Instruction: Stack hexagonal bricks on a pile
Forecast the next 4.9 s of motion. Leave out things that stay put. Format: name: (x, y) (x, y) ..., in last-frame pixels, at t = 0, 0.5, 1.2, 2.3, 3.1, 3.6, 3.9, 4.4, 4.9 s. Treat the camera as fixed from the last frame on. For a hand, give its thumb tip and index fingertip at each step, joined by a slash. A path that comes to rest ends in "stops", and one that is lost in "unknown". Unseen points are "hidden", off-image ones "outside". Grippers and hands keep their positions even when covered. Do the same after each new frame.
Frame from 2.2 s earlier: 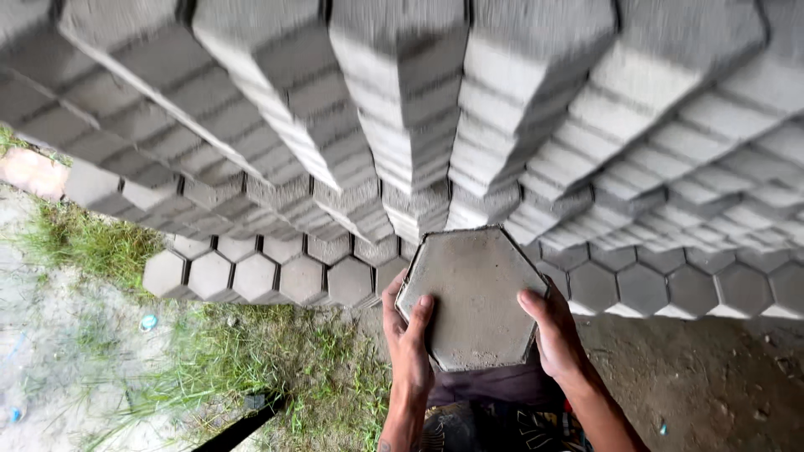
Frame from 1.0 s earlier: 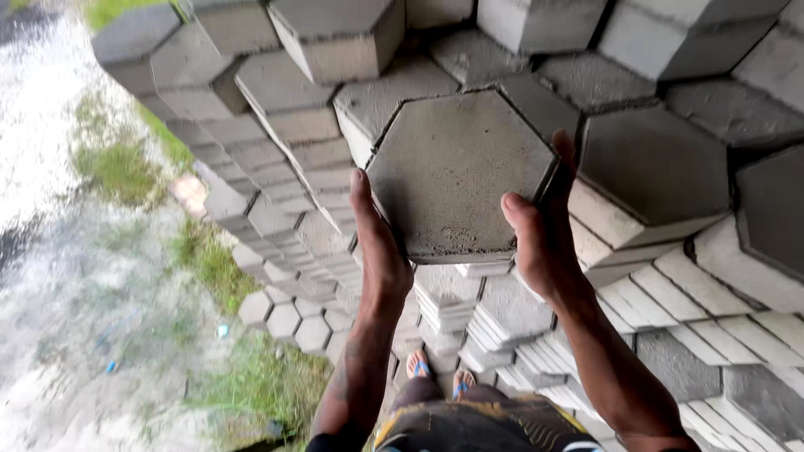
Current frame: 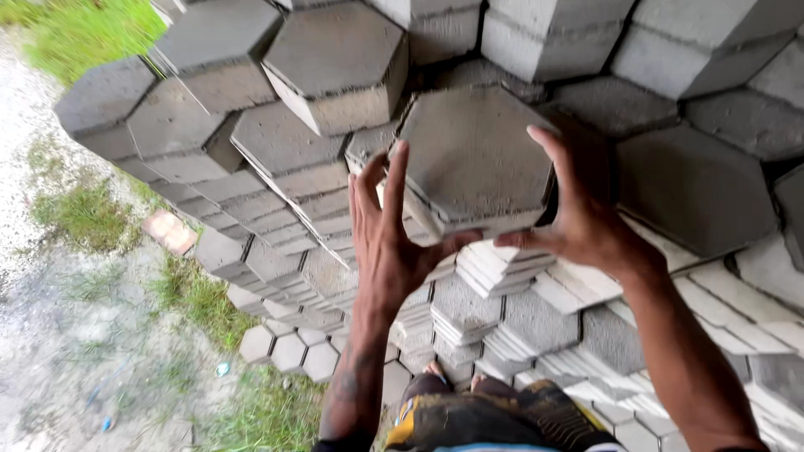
gray hexagonal concrete brick: (475, 161) (462, 105) (469, 75) (472, 85) hidden hidden hidden hidden hidden
left hand: (480, 234)/(401, 147) (471, 179)/(384, 119) (483, 145)/(424, 131) (487, 231)/(481, 202) outside outside outside outside outside
right hand: (504, 243)/(539, 127) (490, 189)/(549, 72) (483, 150)/(531, 91) (508, 239)/(532, 189) outside outside outside outside outside

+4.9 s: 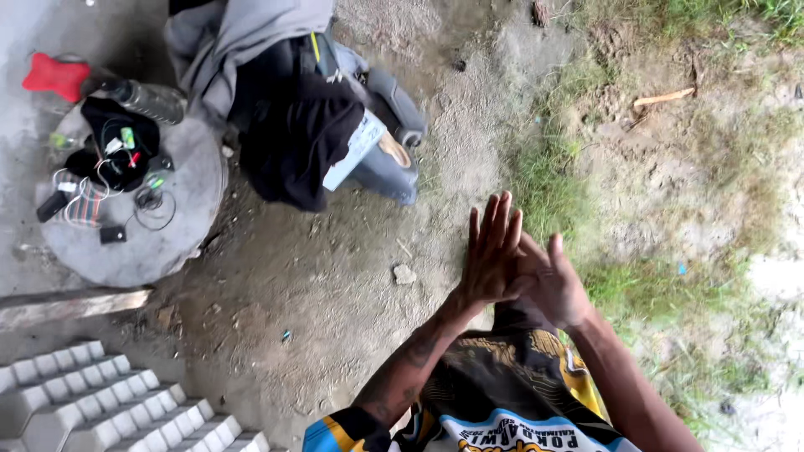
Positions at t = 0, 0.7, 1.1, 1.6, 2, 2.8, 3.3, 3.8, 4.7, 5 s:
left hand: (532, 285)/(518, 214) outside outside outside outside outside outside outside outside outside
right hand: (562, 238)/(492, 226) outside outside outside outside outside outside outside outside outside

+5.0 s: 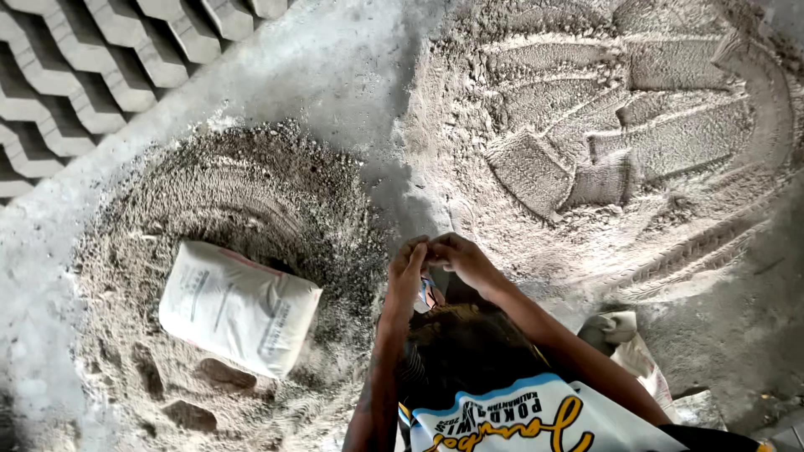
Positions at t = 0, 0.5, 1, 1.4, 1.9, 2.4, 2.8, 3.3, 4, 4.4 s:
left hand: (425, 243)/(431, 237) (397, 11)/(405, 21) outside outside outside outside outside outside outside outside
right hand: (433, 246)/(429, 249) outside/(405, 14) outside outside outside outside outside outside outside outside

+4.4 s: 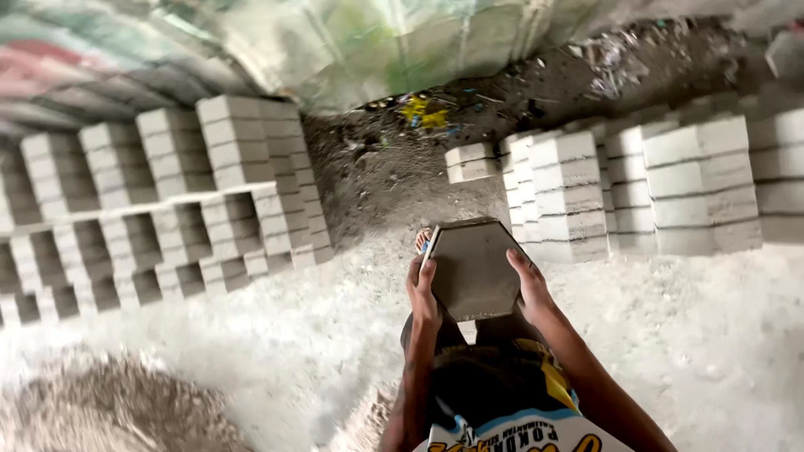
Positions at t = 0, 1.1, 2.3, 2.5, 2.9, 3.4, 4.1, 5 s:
dark gray hexagonal concrete brick: (474, 269) outside outside outside outside outside outside outside
left hand: (430, 259)/(432, 253) outside outside outside outside outside outside outside
right hand: (507, 240)/(518, 259) outside outside outside outside outside outside outside

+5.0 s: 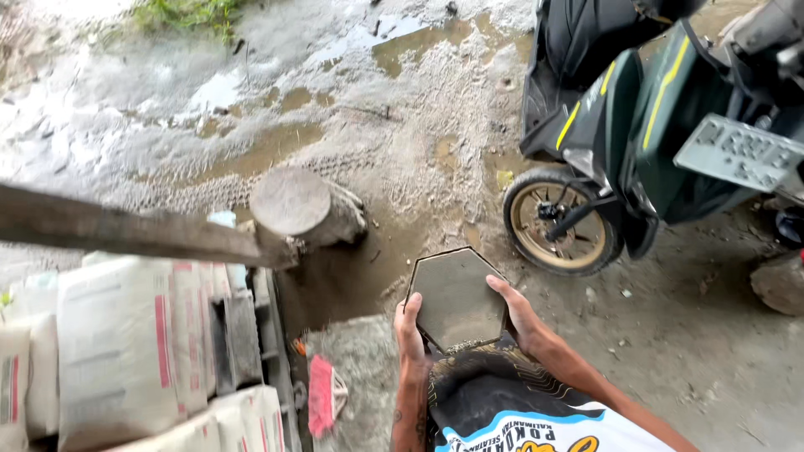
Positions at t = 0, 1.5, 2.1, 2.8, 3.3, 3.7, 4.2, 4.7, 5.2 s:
dark gray hexagonal concrete brick: (457, 299) outside outside outside outside outside outside outside hidden
left hand: (418, 290)/(421, 298) outside outside outside outside outside outside outside unknown
right hand: (489, 272)/(481, 283) outside outside outside outside outside outside outside unknown

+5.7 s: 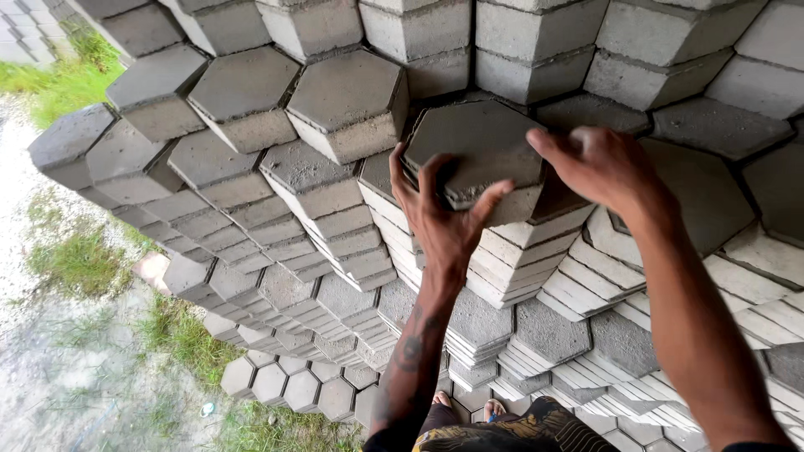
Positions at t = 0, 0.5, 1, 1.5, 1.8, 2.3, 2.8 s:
dark gray hexagonal concrete brick: (475, 158) (476, 144) (461, 108) (465, 105) (465, 109) (469, 100) (471, 103)
left hand: (512, 190)/(451, 155) (492, 195)/(421, 165) (489, 155)/(416, 131) (488, 166)/(410, 129) (479, 164)/(416, 130) (481, 166)/(417, 138) (482, 161)/(431, 143)
right hand: (534, 142)/(570, 178) (490, 201)/(525, 191) (487, 151)/(527, 163) (491, 160)/(517, 139) (494, 156)/(522, 144) (500, 148)/(529, 164) (508, 142)/(531, 154)

